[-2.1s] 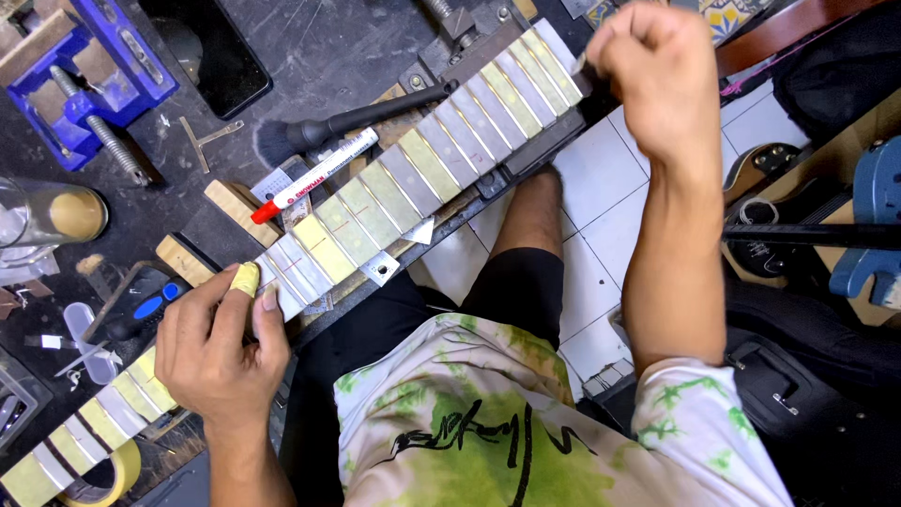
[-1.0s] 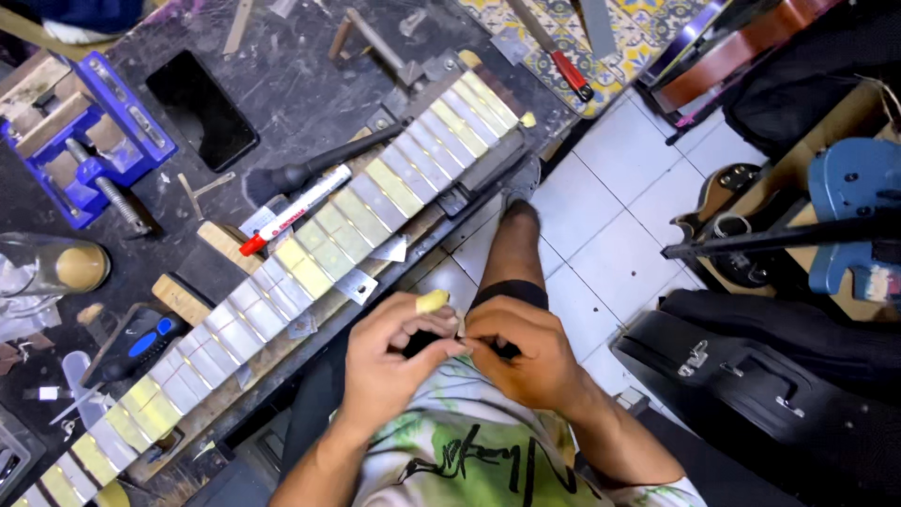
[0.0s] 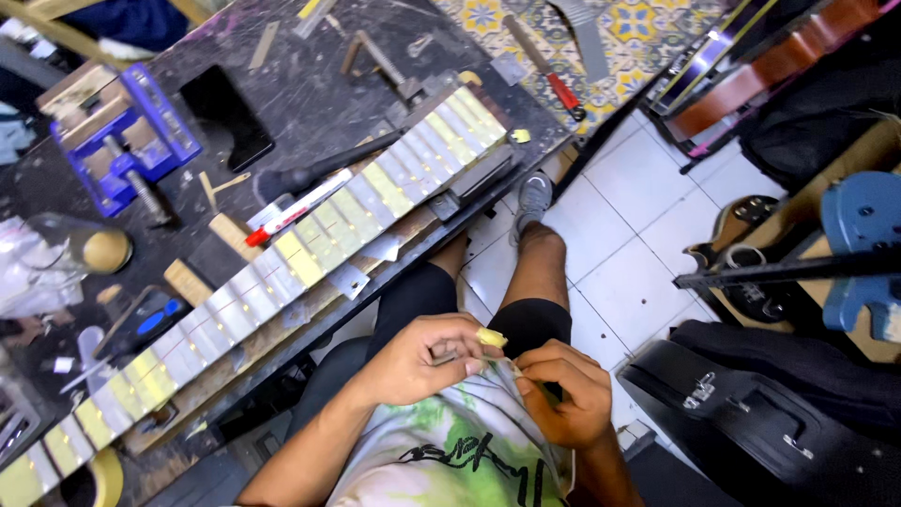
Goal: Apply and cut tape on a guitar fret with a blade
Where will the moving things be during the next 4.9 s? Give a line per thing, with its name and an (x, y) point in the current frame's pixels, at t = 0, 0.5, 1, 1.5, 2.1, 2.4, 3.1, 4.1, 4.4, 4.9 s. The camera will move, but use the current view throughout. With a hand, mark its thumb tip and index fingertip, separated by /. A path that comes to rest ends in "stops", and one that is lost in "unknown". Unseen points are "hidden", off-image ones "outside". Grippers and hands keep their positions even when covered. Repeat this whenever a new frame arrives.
narrow masking tape strip: (498, 361) (461, 386) (451, 389) (428, 360) (483, 138) (490, 125) (487, 133) (485, 116) (477, 102) (472, 104)
left hand: (481, 363)/(494, 351) (424, 387)/(453, 375) (414, 377)/(445, 355) (379, 349)/(404, 321) (460, 86)/(454, 64) (471, 64)/(463, 42) (475, 74)/(464, 48) (477, 65)/(469, 50) (441, 53)/(442, 33) (396, 222)/(387, 211)
right hand: (519, 374)/(523, 377) (471, 392)/(477, 393) (455, 395)/(460, 400) (441, 367)/(447, 371) (515, 152)/(510, 156) (520, 133)/(515, 145) (518, 137)/(519, 151) (481, 118)/(472, 81) (492, 132)/(485, 87) (489, 137)/(481, 88)

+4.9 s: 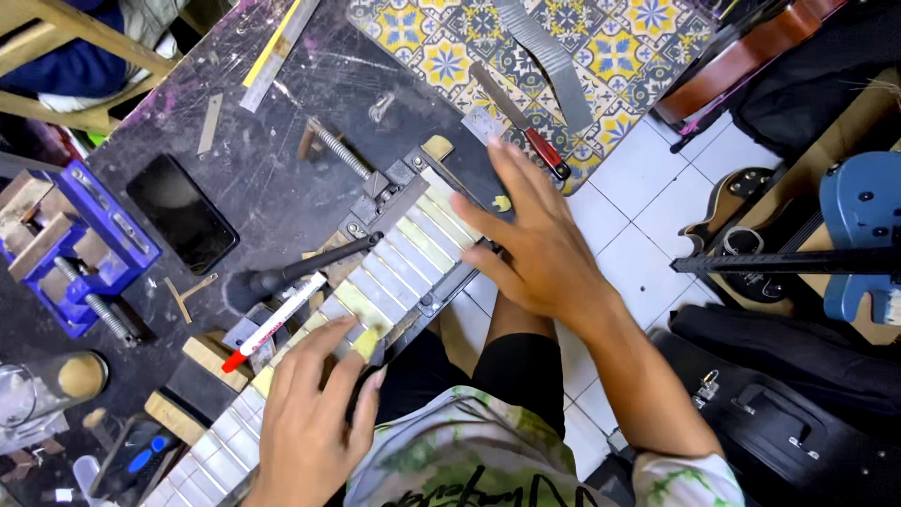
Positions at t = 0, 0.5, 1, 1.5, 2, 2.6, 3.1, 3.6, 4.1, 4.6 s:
narrow masking tape strip: (443, 190) (459, 200) stops
utility knife blade: hidden hidden hidden hidden hidden hidden hidden hidden (268, 501) (500, 331)
left hand: (374, 375)/(364, 362) (364, 361)/(348, 359) (362, 356)/(349, 359) (362, 357)/(349, 357) (354, 362)/(345, 350) (246, 427)/(226, 422) outside outside outside (363, 367)/(356, 367)
right hand: (466, 249)/(450, 202) (596, 166)/(507, 132) (478, 101)/(426, 72) (434, 107)/(414, 60) (572, 247)/(563, 181) (411, 364)/(406, 357) (335, 456)/(295, 459) (274, 479)/(244, 490) outside (501, 353)/(510, 335)

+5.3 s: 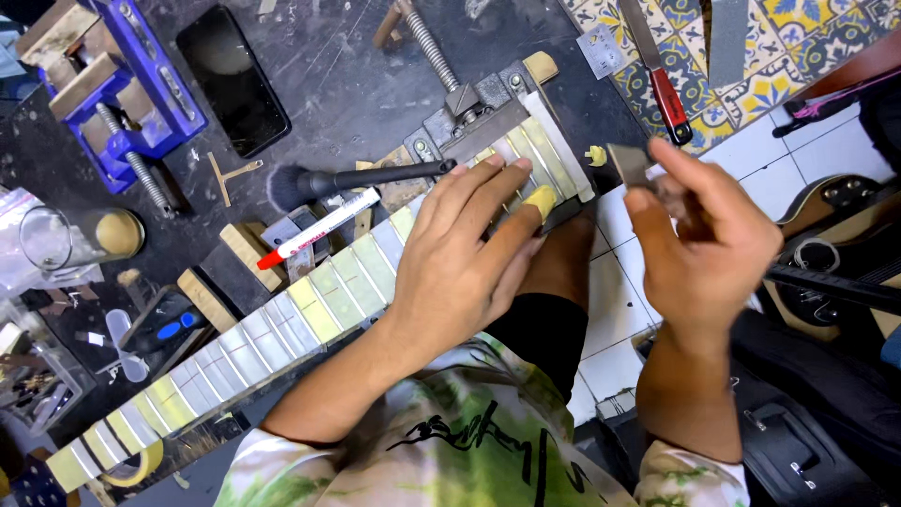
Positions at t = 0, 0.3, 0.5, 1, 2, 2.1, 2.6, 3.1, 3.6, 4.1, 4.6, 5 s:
narrow masking tape strip: (559, 145) (559, 145) (559, 145) (559, 145) (559, 145) (559, 145) (559, 145) (559, 145) (559, 145) (559, 145) (559, 145) (568, 167)
utility knife blade: (629, 166) (576, 125) (570, 122) (556, 119) (616, 220) (625, 208) (605, 197) (606, 223) (610, 199) (613, 181) (574, 125) (578, 107)
left hand: (534, 235)/(530, 215) (547, 225)/(548, 195) (543, 226)/(548, 190) (544, 224)/(545, 177) (553, 228)/(547, 196) (560, 234)/(552, 220) (567, 239)/(565, 243) (571, 248)/(571, 242) (572, 244)/(565, 246) (562, 253)/(565, 242) (532, 218)/(540, 175) (563, 137)/(545, 115)
right hand: (630, 185)/(662, 145) (589, 140)/(587, 102) (581, 135)/(572, 101) (579, 127)/(559, 100) (653, 224)/(618, 210) (653, 217)/(631, 197) (637, 206)/(617, 184) (649, 217)/(609, 204) (642, 201)/(615, 180) (635, 186)/(620, 158) (600, 131)/(575, 99) (602, 110)/(580, 79)

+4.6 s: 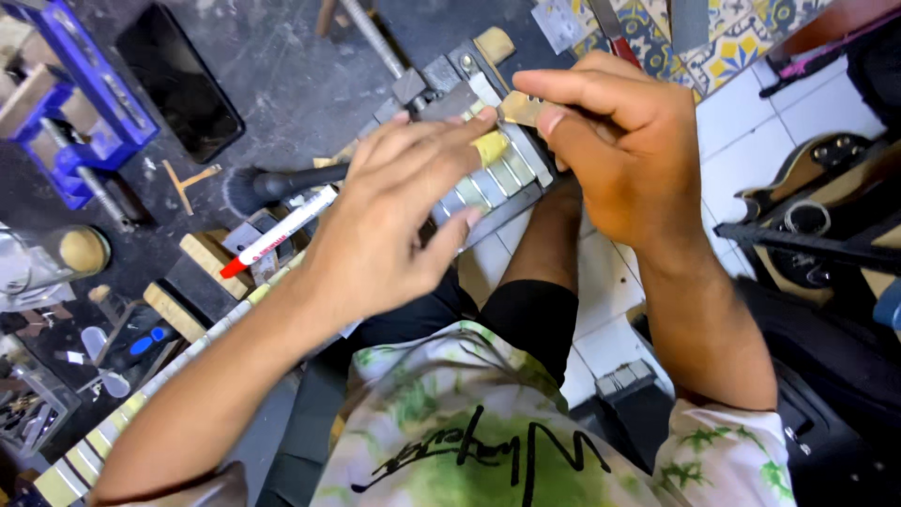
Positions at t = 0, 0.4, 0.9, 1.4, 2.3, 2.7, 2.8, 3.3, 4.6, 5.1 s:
narrow masking tape strip: (524, 146) (526, 152) (513, 132) (517, 135) (507, 64) (489, 55) (487, 52) (473, 43) (298, 278) (298, 328)
utility knife blade: (520, 108) (523, 89) (575, 77) (592, 94) (560, 117) (552, 128) stops
left hand: (483, 210)/(487, 164) (510, 122)/(484, 101) (473, 63)/(469, 57) outside/(396, 7) (505, 86)/(464, 88) (486, 78)/(444, 98) (483, 72)/(448, 96) (462, 69)/(455, 89) (287, 304)/(237, 248) (263, 341)/(247, 318)
right hand: (548, 113)/(518, 81) (549, 90)/(522, 59) (608, 84)/(584, 46) (611, 100)/(602, 72) (577, 118)/(578, 90) (521, 181)/(536, 148) (519, 187)/(533, 156) (545, 166)/(544, 139) (561, 246)/(556, 230) (526, 292)/(518, 257)

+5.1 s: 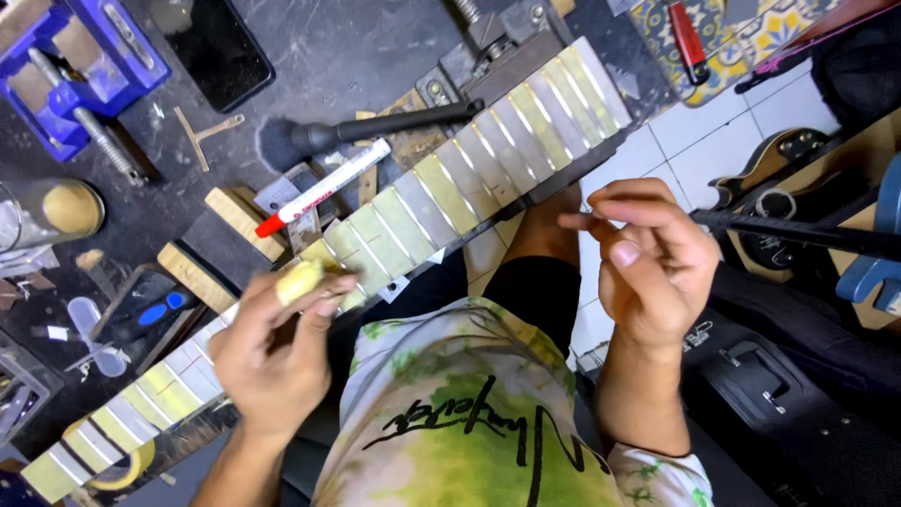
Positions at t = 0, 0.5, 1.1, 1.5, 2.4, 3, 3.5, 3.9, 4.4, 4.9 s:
narrow masking tape strip: (335, 293) (368, 307) (393, 289) (379, 290) (351, 291) (353, 295) (361, 293) (368, 292) (366, 298) (379, 307)
white masking tape strip: (512, 145) (512, 145) (512, 145) (512, 145) (512, 145) (512, 145) (512, 145) (498, 167) (492, 167) (479, 156)
left hand: (332, 297)/(318, 271) (383, 315)/(342, 290) (381, 297)/(386, 282) (367, 301)/(358, 283) (352, 300)/(326, 282) (345, 299)/(320, 279) (331, 304)/(320, 285) (344, 306)/(316, 282) (338, 311)/(312, 285) (335, 315)/(325, 291)
right hand: (618, 244)/(608, 209) (617, 246)/(594, 220) (605, 255)/(576, 222) (530, 220)/(526, 224) (529, 215)/(521, 227) (525, 211)/(522, 212) (523, 203)/(520, 226) (544, 215)/(529, 191) (542, 208)/(521, 192) (499, 150)/(485, 160)

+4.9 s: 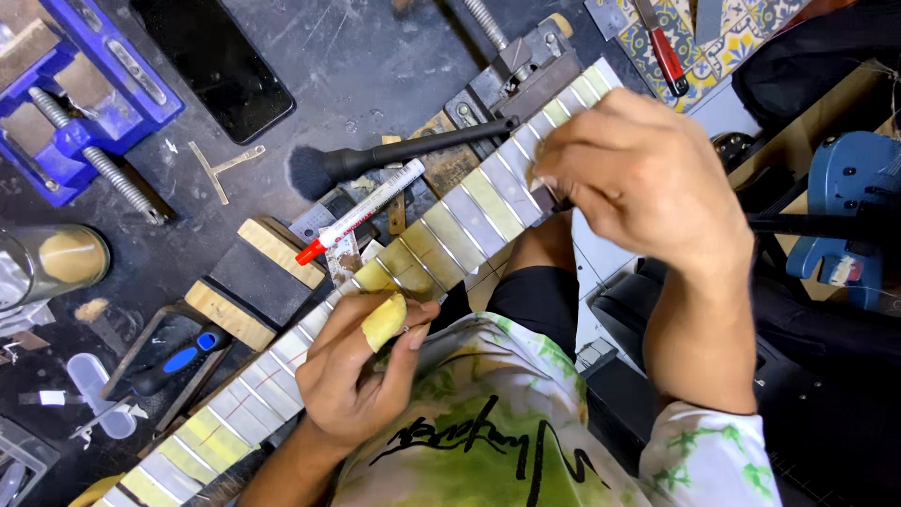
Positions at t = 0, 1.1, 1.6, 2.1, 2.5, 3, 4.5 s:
white masking tape strip: (522, 172) (467, 128) (496, 119) (553, 82) (512, 61) stops
left hand: (419, 330)/(408, 308) (415, 327)/(407, 312) (428, 335)/(385, 308) (414, 316)/(372, 295) (415, 317)/(377, 302) (407, 324)/(370, 306) (409, 324)/(386, 309)
right hand: (550, 164)/(538, 174) (456, 89)/(444, 115) (526, 127)/(510, 150) (574, 112)/(565, 125) (524, 90)/(517, 72) (565, 103)/(556, 107) (642, 225)/(637, 237)

